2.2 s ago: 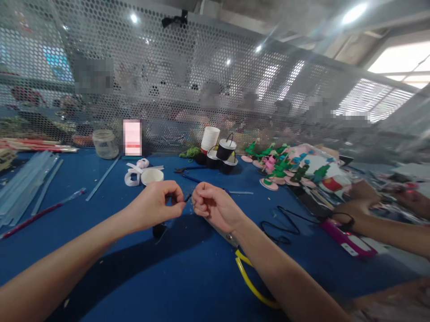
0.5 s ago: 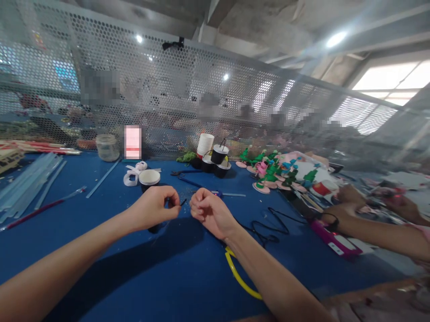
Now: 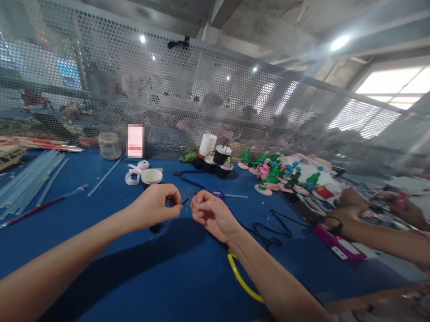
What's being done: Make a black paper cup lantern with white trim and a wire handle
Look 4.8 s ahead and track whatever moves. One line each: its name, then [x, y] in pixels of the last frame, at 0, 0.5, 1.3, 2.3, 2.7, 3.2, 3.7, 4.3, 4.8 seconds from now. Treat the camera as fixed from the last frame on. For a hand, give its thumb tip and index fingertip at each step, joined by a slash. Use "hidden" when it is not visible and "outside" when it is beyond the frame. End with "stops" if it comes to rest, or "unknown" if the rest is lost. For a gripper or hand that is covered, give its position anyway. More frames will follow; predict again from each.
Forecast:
thin metal wire: [185, 201] [172, 240] [172, 239] [175, 239] [174, 238] [173, 226] [172, 226] [173, 228] [177, 229]
left hand: [178, 207]/[178, 209] [188, 216]/[182, 219] [192, 217]/[184, 219] [193, 218]/[186, 220] [194, 217]/[186, 219] [187, 209]/[184, 213] stops
right hand: [197, 208]/[201, 204] [188, 208]/[187, 209] [190, 204]/[191, 212] [192, 201]/[194, 212] [190, 203]/[194, 209] [196, 201]/[206, 204] [198, 210]/[202, 205] [192, 199]/[191, 201] [192, 204]/[187, 199]

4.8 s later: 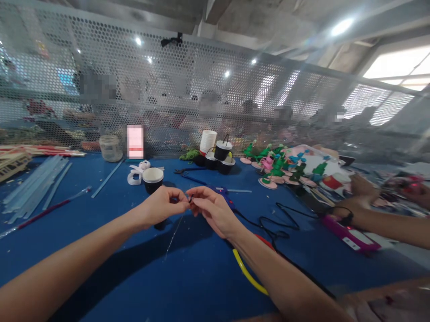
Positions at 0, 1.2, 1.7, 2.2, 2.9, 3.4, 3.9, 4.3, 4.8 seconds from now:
thin metal wire: [178, 225] [183, 229] [181, 232] [183, 231] [188, 228] [187, 230] [185, 233] [187, 231] [183, 232]
left hand: [190, 205]/[186, 210] [195, 206]/[184, 213] stops
right hand: [192, 200]/[187, 195] [188, 197]/[194, 206] stops

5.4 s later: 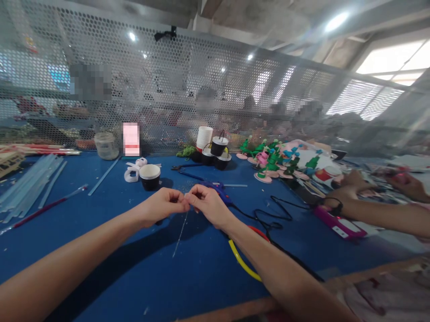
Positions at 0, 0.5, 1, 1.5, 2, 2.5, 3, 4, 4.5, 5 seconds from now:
thin metal wire: [183, 224] [179, 226] [179, 225] [183, 225] [181, 226] [176, 231] [163, 229] [163, 235] [161, 236] [160, 228]
left hand: [193, 206]/[183, 210] [192, 204]/[185, 208] [191, 204]/[184, 209] [195, 202]/[185, 206] [191, 208]/[182, 212] [189, 208]/[178, 213] [178, 208]/[167, 213] [176, 211]/[170, 217] [178, 210]/[169, 216] [178, 208]/[167, 213]
right hand: [184, 193]/[189, 199] [184, 192]/[193, 200] [183, 194]/[194, 201] [185, 190]/[190, 197] [181, 193]/[191, 202] [176, 193]/[180, 201] [165, 196]/[175, 204] [169, 201]/[178, 206] [170, 200]/[178, 206] [169, 198]/[175, 203]

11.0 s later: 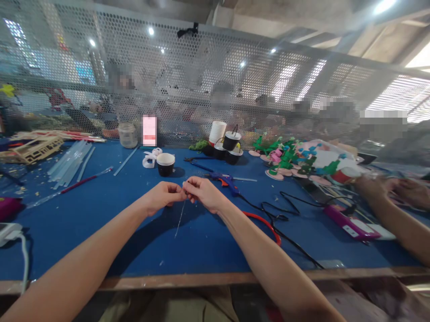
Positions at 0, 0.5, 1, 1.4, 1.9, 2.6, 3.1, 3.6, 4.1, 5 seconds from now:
thin metal wire: [182, 212] [182, 214] [180, 212] [181, 213] [173, 210] [181, 212] stops

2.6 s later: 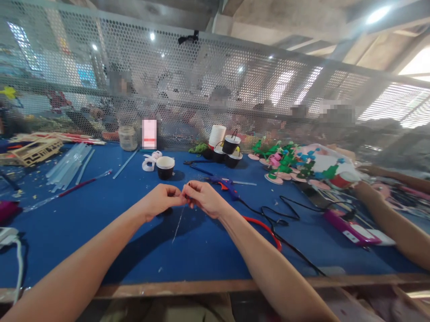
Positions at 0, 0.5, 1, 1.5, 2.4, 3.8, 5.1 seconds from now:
thin metal wire: [181, 216] [180, 219] [180, 216] [181, 217] [182, 216] [179, 215] [169, 190]
left hand: [188, 199]/[180, 203] [189, 200]/[181, 204] [189, 200]/[182, 203] [190, 198]/[181, 204] [190, 199]/[184, 203] [187, 200]/[184, 203] [168, 167]/[169, 172]
right hand: [182, 185]/[184, 194] [179, 186]/[192, 196] [179, 187]/[190, 195] [179, 187]/[185, 193] [180, 185]/[190, 194] [184, 184]/[190, 194] [169, 213]/[165, 211]

